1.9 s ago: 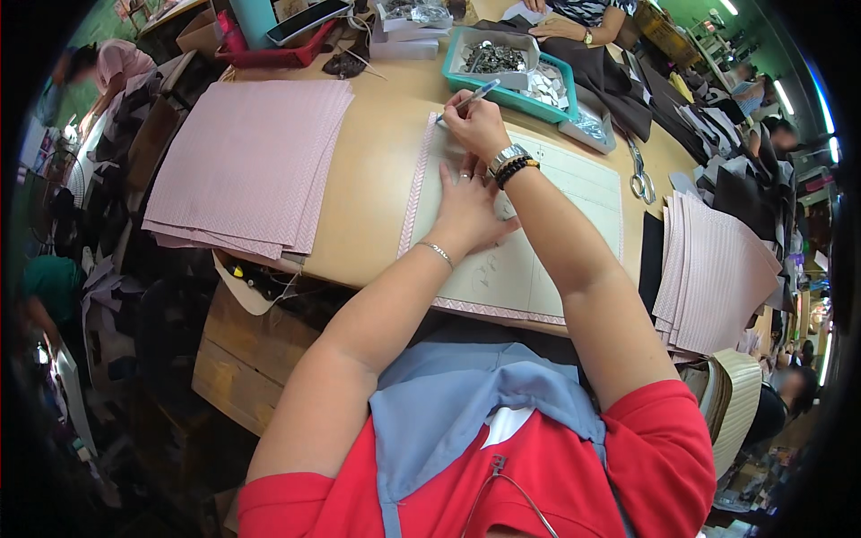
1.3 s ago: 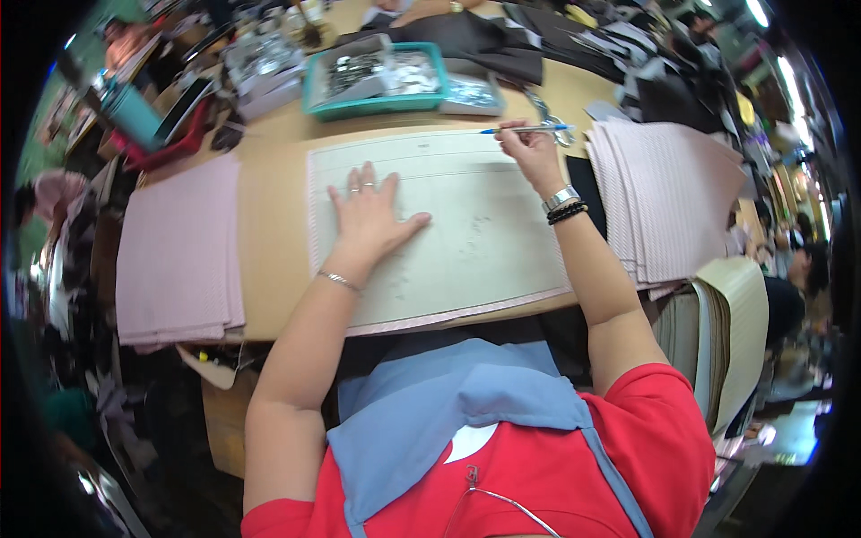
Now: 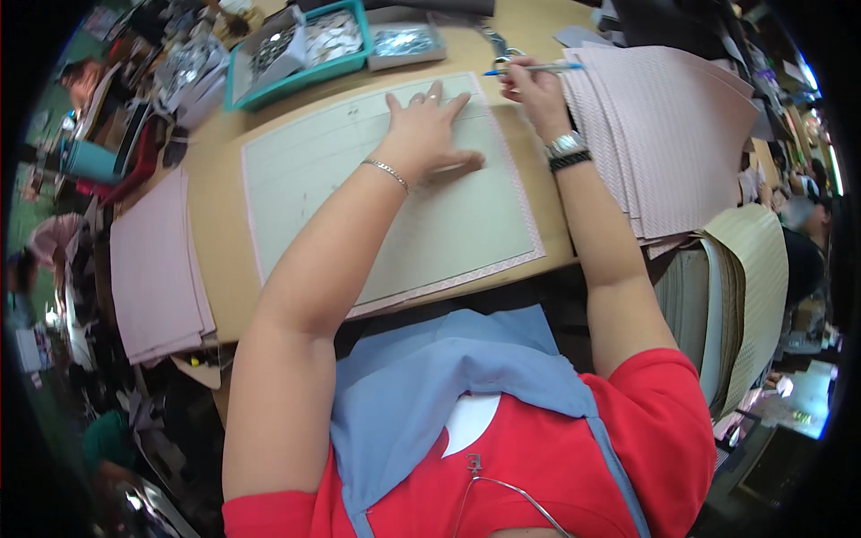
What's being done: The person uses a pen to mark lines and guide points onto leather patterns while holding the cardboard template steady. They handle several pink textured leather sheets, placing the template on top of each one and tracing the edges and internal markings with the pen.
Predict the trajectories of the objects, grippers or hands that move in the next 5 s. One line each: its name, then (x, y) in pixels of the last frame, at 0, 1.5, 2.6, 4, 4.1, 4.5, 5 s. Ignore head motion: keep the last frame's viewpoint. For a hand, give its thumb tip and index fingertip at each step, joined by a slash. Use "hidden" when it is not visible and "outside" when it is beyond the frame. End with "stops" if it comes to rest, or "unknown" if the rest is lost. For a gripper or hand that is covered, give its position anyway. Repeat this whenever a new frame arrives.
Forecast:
blue ballpoint pen: (533, 69) (378, 71) (327, 313) (568, 241) (562, 242) (525, 206) (512, 182)
cardboard pattern template: (383, 195) (380, 195) (381, 203) (387, 211) (384, 209) (389, 205) (338, 200)
pink textured leather sheet: (386, 198) (386, 198) (386, 198) (386, 198) (386, 198) (386, 198) (458, 157)
left hand: (470, 166)/(456, 105) (356, 222)/(321, 157) (363, 216)/(325, 155) (349, 216)/(316, 152) (349, 215)/(315, 151) (291, 210)/(251, 179) (205, 233)/(206, 212)
right hand: (511, 64)/(504, 66) (359, 87)/(370, 87) (316, 328)/(308, 325) (541, 252)/(542, 250) (536, 251)/(540, 248) (510, 202)/(513, 184) (492, 172)/(505, 160)

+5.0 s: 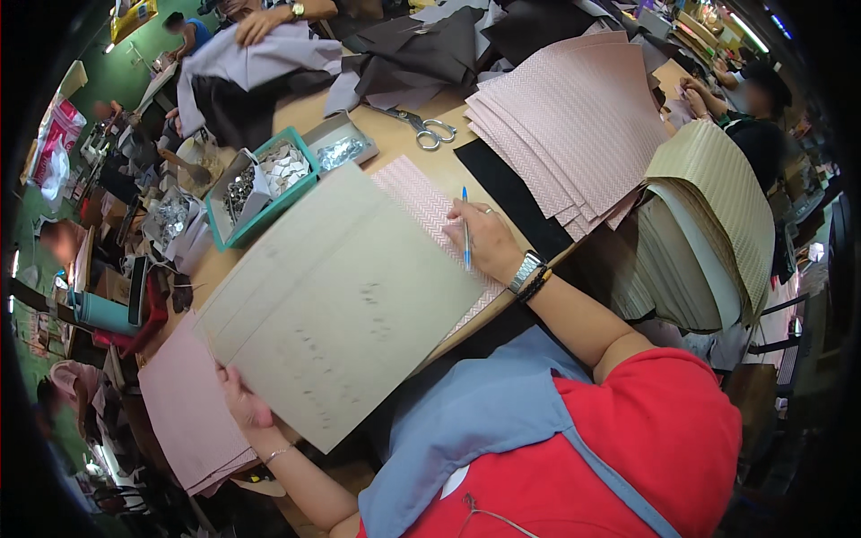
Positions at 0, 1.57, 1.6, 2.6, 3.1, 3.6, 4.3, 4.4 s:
blue ballpoint pen: (465, 229) (667, 149) (672, 152) (482, 222) (446, 199) (430, 198) stops
cardboard pattern template: (336, 303) (520, 60) (526, 61) (375, 290) (363, 292) stops
pink textured leather sheet: (417, 229) (564, 116) stops
pink textured leather sheet: (191, 410) (189, 413) (191, 406) (360, 297) stops
left hand: (232, 361)/(226, 344) (234, 385)/(225, 386) (235, 383)/(231, 383) (292, 321)/(257, 309) (276, 322)/(249, 308) unknown
right hand: (446, 228)/(453, 213) (635, 106)/(616, 97) (643, 104)/(625, 95) (462, 231)/(464, 198) (428, 220)/(427, 191) (414, 223)/(411, 193) stops

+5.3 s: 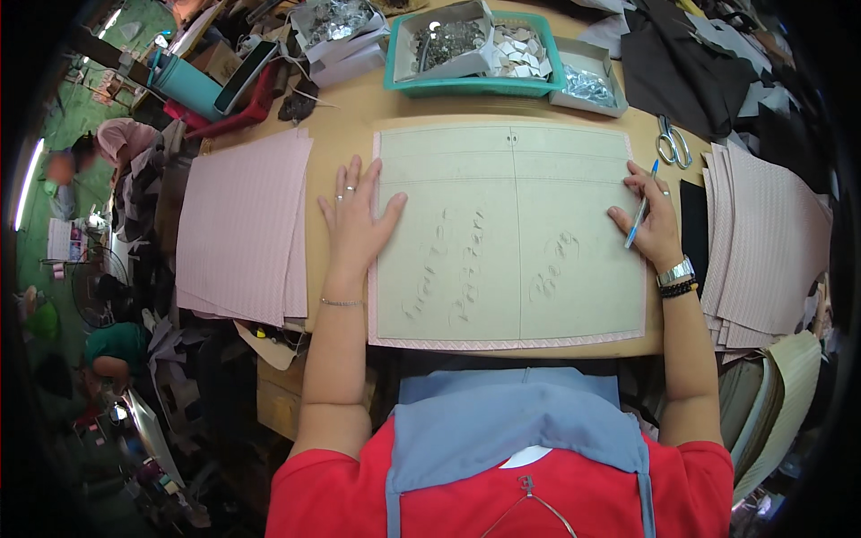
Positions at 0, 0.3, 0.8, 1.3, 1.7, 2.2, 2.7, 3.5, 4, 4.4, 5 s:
blue ballpoint pen: (642, 206) (636, 193) (632, 189) (633, 188) (647, 184) (455, 96) (411, 100) (530, 115) (667, 142) (655, 125) (653, 128)
cardboard pattern template: (511, 231) (508, 231) (509, 233) (514, 222) (511, 221) (500, 223) (507, 222) (503, 228) (527, 225) stops
left hand: (401, 199)/(375, 163) (394, 187)/(366, 153) (392, 179)/(367, 144) (442, 177)/(415, 137) (507, 219)/(472, 162) (504, 221)/(467, 166) (509, 223)/(464, 167) (503, 225)/(465, 168) (612, 215)/(606, 148) (609, 229)/(607, 150) (609, 228)/(606, 149)
right hand: (612, 212)/(628, 179) (606, 199)/(622, 160) (601, 196)/(619, 165) (604, 193)/(622, 162) (619, 180)/(627, 160) (422, 110)/(424, 107) (385, 117)/(393, 109) (490, 117)/(488, 115) (644, 131)/(640, 131) (634, 125)/(633, 126) (631, 129)/(630, 129)

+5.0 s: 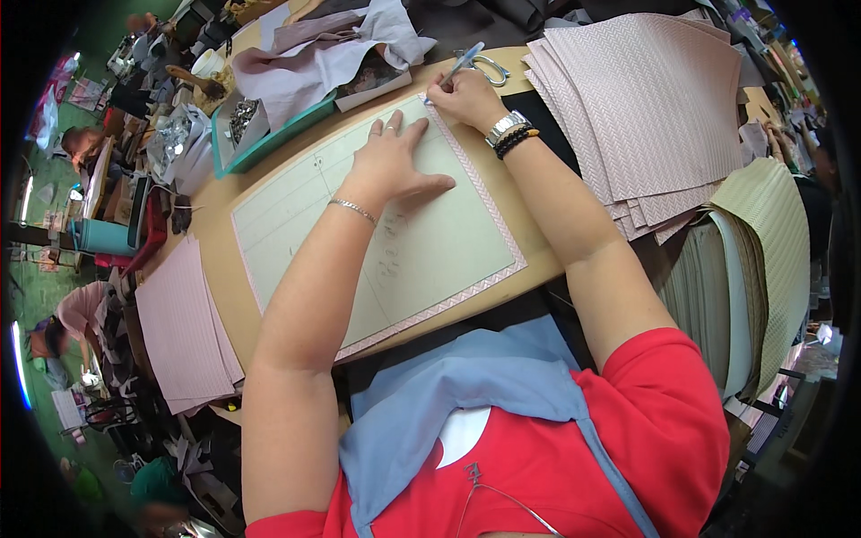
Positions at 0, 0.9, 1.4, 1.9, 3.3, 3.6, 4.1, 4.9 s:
blue ballpoint pen: (453, 73) (377, 311) (342, 342) (410, 279) (341, 118) (338, 123) (331, 122) (323, 121)
cardboard pattern template: (374, 226) (359, 238) (354, 241) (366, 238) (358, 237) stops
left hand: (450, 188)/(419, 120) (320, 288)/(281, 233) (324, 288)/(283, 235) (317, 288)/(278, 230) (323, 295)/(282, 234) stops
right hand: (429, 89)/(434, 88) (360, 339)/(359, 336) (330, 361)/(328, 358) (390, 302)/(386, 302) (320, 140)/(327, 139) (322, 146)/(330, 142) (319, 144)/(329, 141) (313, 142)/(325, 137)

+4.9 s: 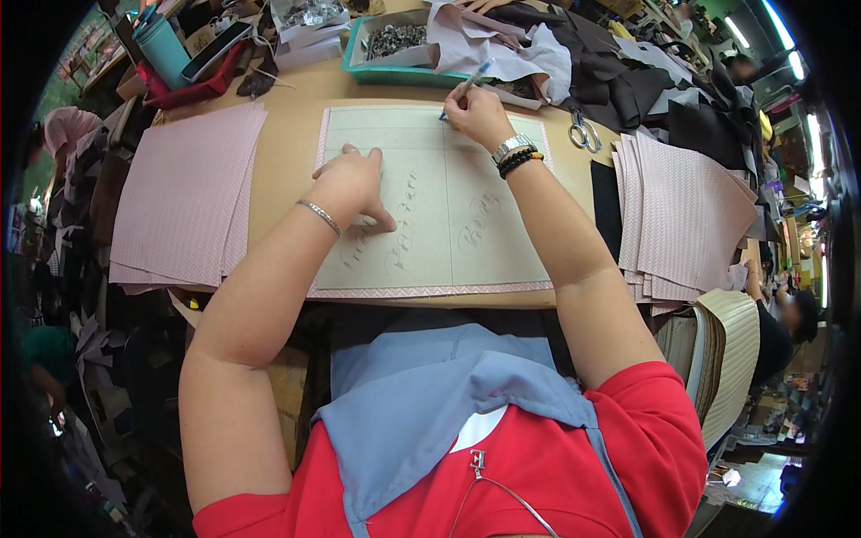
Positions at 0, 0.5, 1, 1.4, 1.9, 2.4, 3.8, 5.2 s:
blue ballpoint pen: (464, 91) (466, 93) (556, 219) (551, 233) (598, 198) (673, 236) (695, 272) (557, 192)
cardboard pattern template: (439, 198) (440, 198) (442, 241) (420, 247) (385, 183) (432, 193) (570, 184) (444, 212)
pink textured leather sheet: (437, 202) (437, 202) (437, 202) (437, 202) (536, 198) (687, 214) stops
pink textured leather sheet: (182, 198) (182, 198) (182, 198) (182, 198) (182, 198) (182, 198) (434, 209) (436, 209)
left hand: (382, 231)/(366, 157) (386, 232)/(366, 158) (373, 264)/(342, 204) (299, 206)/(286, 185) (241, 190)/(264, 173) (268, 192)/(289, 174) (403, 181)/(378, 151) (341, 190)/(324, 142)
right hand: (447, 101)/(454, 104) (446, 101)/(451, 107) (541, 209)/(546, 194) (536, 219)/(540, 206) (596, 197)/(590, 191) (657, 205)/(652, 175) (680, 233)/(661, 224) (529, 198)/(544, 174)

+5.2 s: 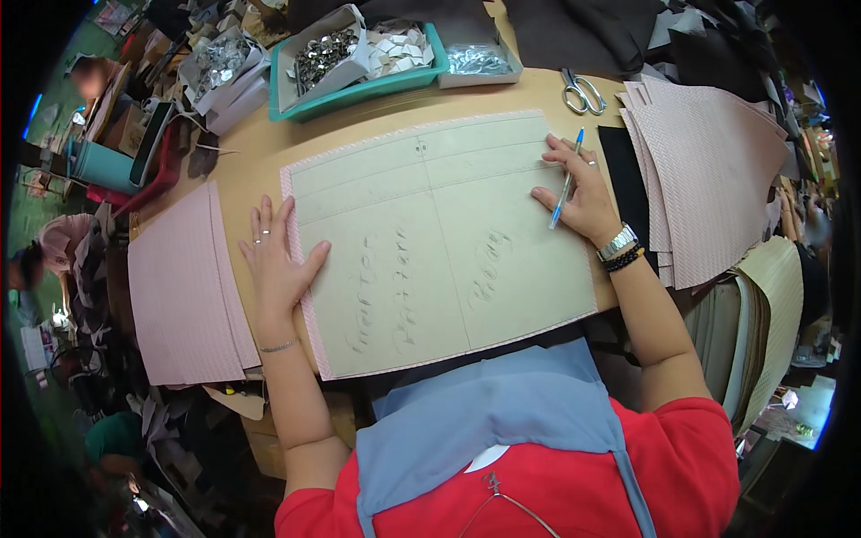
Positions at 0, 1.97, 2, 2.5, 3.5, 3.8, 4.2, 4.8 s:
blue ballpoint pen: (566, 180) (566, 176) (565, 176) (563, 164) (562, 163) (524, 105) (319, 117) (306, 122)
cardboard pattern template: (441, 242) (429, 241) (428, 242) (434, 237) (439, 231) (432, 241) (430, 231) (428, 229)
left hand: (325, 246)/(290, 201) (328, 232)/(290, 196) (328, 231)/(290, 196) (323, 218)/(285, 182) (413, 218)/(368, 173) (417, 221)/(372, 177) (415, 223)/(364, 181) (416, 222)/(364, 180)
right hand: (535, 195)/(547, 161) (540, 187)/(547, 149) (539, 187)/(547, 149) (534, 174)/(544, 128) (532, 172)/(545, 128) (509, 87)/(483, 88) (295, 144)/(303, 138) (287, 148)/(297, 141)

